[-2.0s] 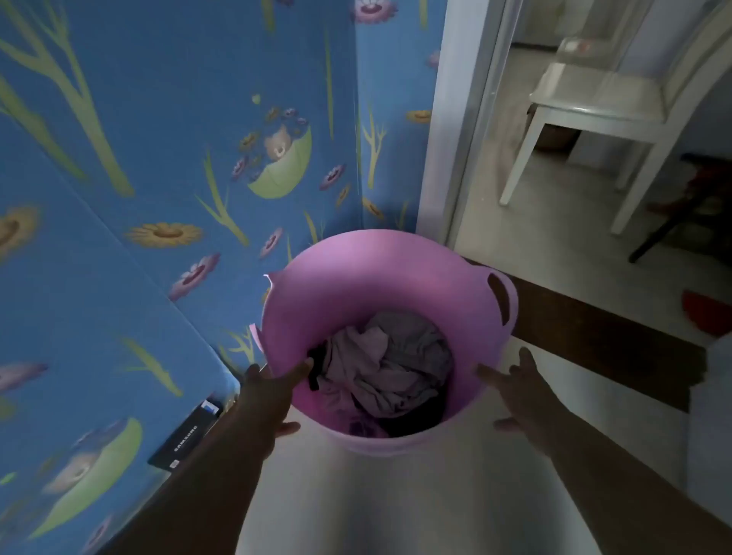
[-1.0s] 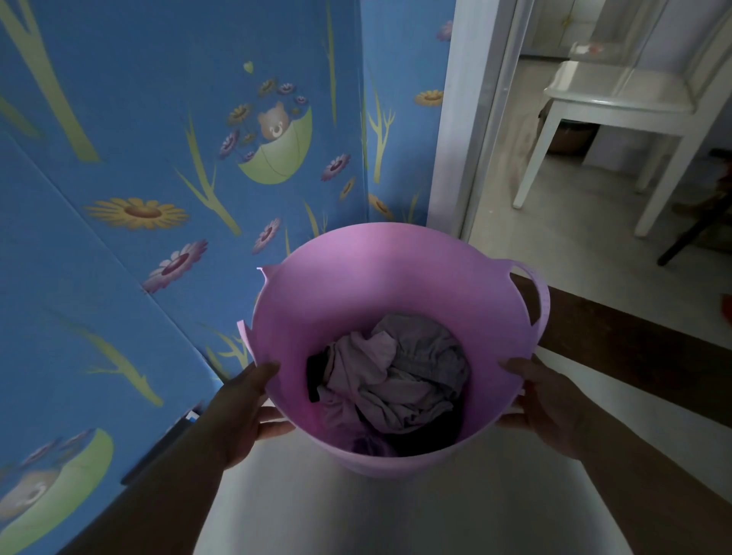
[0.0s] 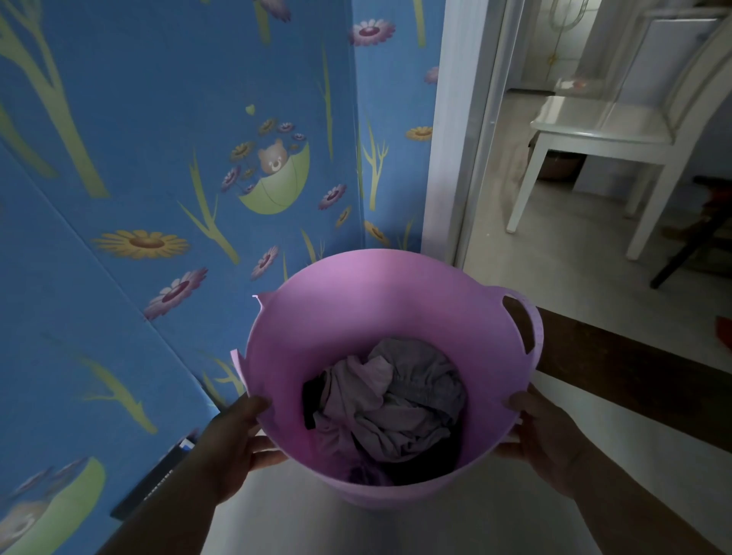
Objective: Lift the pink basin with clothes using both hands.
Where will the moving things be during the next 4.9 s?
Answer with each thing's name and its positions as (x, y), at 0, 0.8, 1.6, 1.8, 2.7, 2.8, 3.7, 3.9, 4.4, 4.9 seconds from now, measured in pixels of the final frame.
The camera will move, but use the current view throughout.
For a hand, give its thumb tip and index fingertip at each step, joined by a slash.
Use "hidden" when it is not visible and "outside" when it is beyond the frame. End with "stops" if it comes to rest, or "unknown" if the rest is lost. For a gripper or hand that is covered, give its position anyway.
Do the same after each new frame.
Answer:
pink plastic basin with clothes: (387, 375) (387, 380) (393, 380) (392, 380) (389, 382) (389, 383) (394, 364) (398, 354) (412, 297) (423, 42)
left hand: (269, 405)/(281, 401) (270, 412)/(281, 400) (279, 405)/(288, 400) (280, 403)/(290, 398) (279, 418)/(289, 395) (280, 416)/(289, 393) (269, 394)/(285, 379) (269, 378)/(280, 363) (253, 323)/(270, 312) (102, 77)/(162, 115)
right hand: (500, 405)/(491, 373) (502, 414)/(491, 380) (503, 411)/(490, 378) (503, 411)/(490, 377) (499, 411)/(491, 377) (499, 411)/(491, 377) (518, 387)/(502, 351) (526, 374)/(508, 344) (576, 323)/(544, 298) outside/(704, 37)

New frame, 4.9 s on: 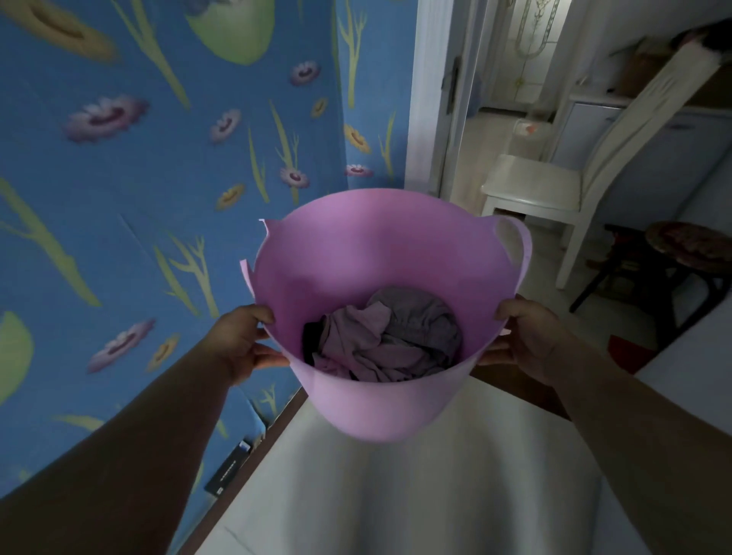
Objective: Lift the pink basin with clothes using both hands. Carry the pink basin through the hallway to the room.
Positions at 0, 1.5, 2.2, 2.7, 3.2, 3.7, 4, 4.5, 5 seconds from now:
pink plastic basin with clothes: (383, 307) (348, 86) hidden hidden hidden hidden hidden hidden hidden
left hand: (272, 324)/(280, 318) outside/(16, 116) unknown
right hand: (494, 319)/(480, 302) outside/(666, 29) unknown

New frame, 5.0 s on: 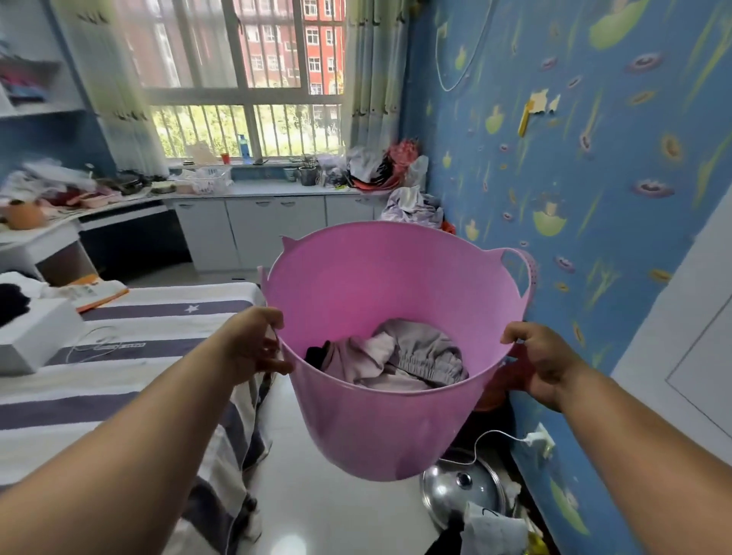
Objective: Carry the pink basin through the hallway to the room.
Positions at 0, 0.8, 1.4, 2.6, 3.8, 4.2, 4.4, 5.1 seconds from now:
pink plastic basin with clothes: (392, 341) (279, 269) (300, 231) (287, 184) (292, 172) (269, 169) (260, 167) (245, 163)
left hand: (277, 332)/(282, 331) (200, 265)/(208, 269) (239, 229)/(244, 236) (244, 184)/(246, 189) (256, 173)/(257, 179) (234, 171)/(235, 176) (224, 169)/(225, 175) (212, 164)/(213, 168)
right hand: (492, 343)/(483, 335) (351, 264)/(349, 263) (354, 222)/(350, 223) (326, 181)/(326, 185) (321, 166)/(318, 168) (297, 162)/(294, 164) (288, 161)/(285, 162) (272, 157)/(269, 158)

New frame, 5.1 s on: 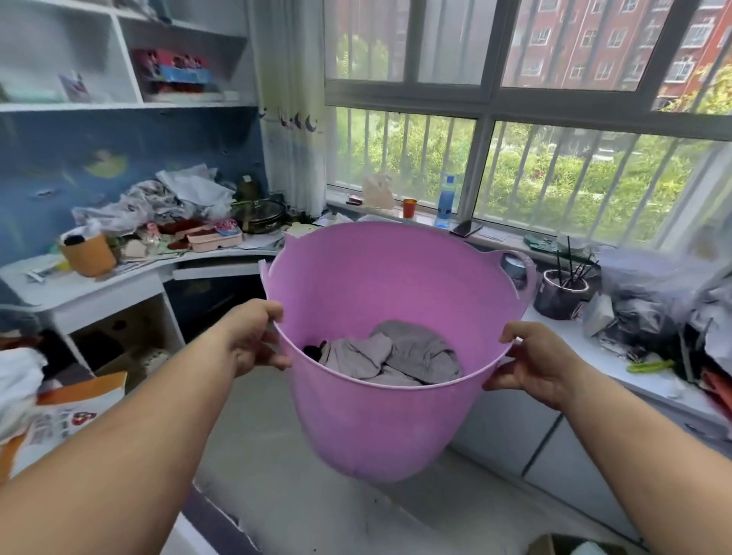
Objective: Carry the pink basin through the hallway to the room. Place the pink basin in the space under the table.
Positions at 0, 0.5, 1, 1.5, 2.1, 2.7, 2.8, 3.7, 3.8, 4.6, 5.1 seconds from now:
pink plastic basin with clothes: (390, 341) (416, 320) (389, 307) (333, 286) (290, 278) (290, 257) (292, 254) (258, 254) (248, 254) (225, 270) (224, 283)
left hand: (282, 323)/(288, 327) (314, 323)/(315, 325) (297, 319)/(295, 322) (244, 298)/(245, 299) (201, 295)/(200, 295) (220, 278)/(220, 276) (223, 276)/(223, 274) (190, 274)/(191, 275) (180, 274)/(182, 274) (157, 297)/(159, 297) (164, 312)/(166, 312)
right hand: (499, 348)/(483, 338) (507, 308)/(490, 303) (472, 291)/(458, 288) (411, 266)/(398, 266) (360, 255)/(349, 254) (347, 234)/(335, 234) (346, 232)/(334, 232) (312, 235)/(305, 235) (305, 237)/(298, 237) (283, 255)/(276, 253) (277, 269)/(268, 266)

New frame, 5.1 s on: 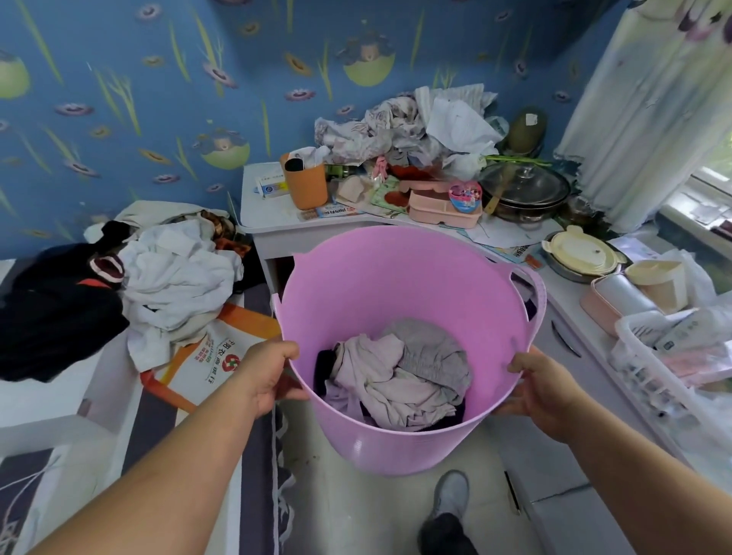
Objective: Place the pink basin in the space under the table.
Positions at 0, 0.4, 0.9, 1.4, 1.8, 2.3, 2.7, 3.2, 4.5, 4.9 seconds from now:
pink plastic basin with clothes: (403, 346) (409, 323) (416, 314) (406, 314) (402, 324) (410, 328) (418, 323) (420, 321) (415, 304) (414, 303)
left hand: (298, 360)/(308, 349) (323, 357)/(328, 339) (342, 353)/(346, 336) (334, 343)/(340, 329) (335, 348)/(342, 329) (354, 344)/(359, 330) (367, 340)/(372, 324) (373, 336)/(379, 322) (375, 313)/(377, 305) (373, 311)/(377, 306)
right hand: (506, 371)/(490, 344) (497, 348)/(482, 320) (489, 335)/(474, 310) (469, 339)/(459, 315) (460, 350)/(455, 331) (458, 351)/(454, 343) (462, 346)/(461, 334) (461, 340)/(458, 328) (452, 314)/(449, 310) (451, 310)/(450, 305)

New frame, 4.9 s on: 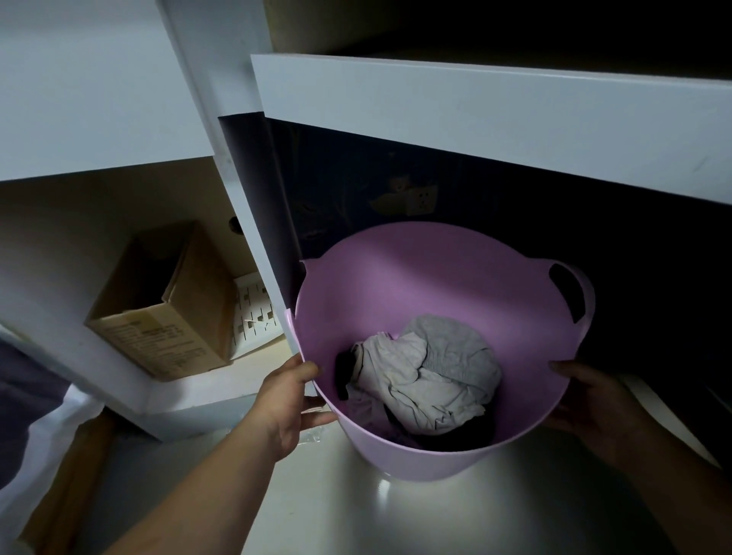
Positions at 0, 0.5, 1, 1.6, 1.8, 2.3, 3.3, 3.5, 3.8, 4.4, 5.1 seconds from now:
pink plastic basin with clothes: (433, 349) (432, 346) (427, 333) (418, 322) (418, 320) stops
left hand: (315, 375)/(329, 357) (321, 369)/(332, 349) (323, 361)/(333, 343) (327, 344)/(333, 336) (330, 338)/(332, 333) (325, 331)/(324, 325) (335, 328)/(338, 322) stops
right hand: (551, 368)/(537, 351) (548, 364)/(539, 342) (538, 337)/(531, 322) (529, 312)/(513, 309) (529, 313)/(513, 310) (520, 321)/(513, 305) stops

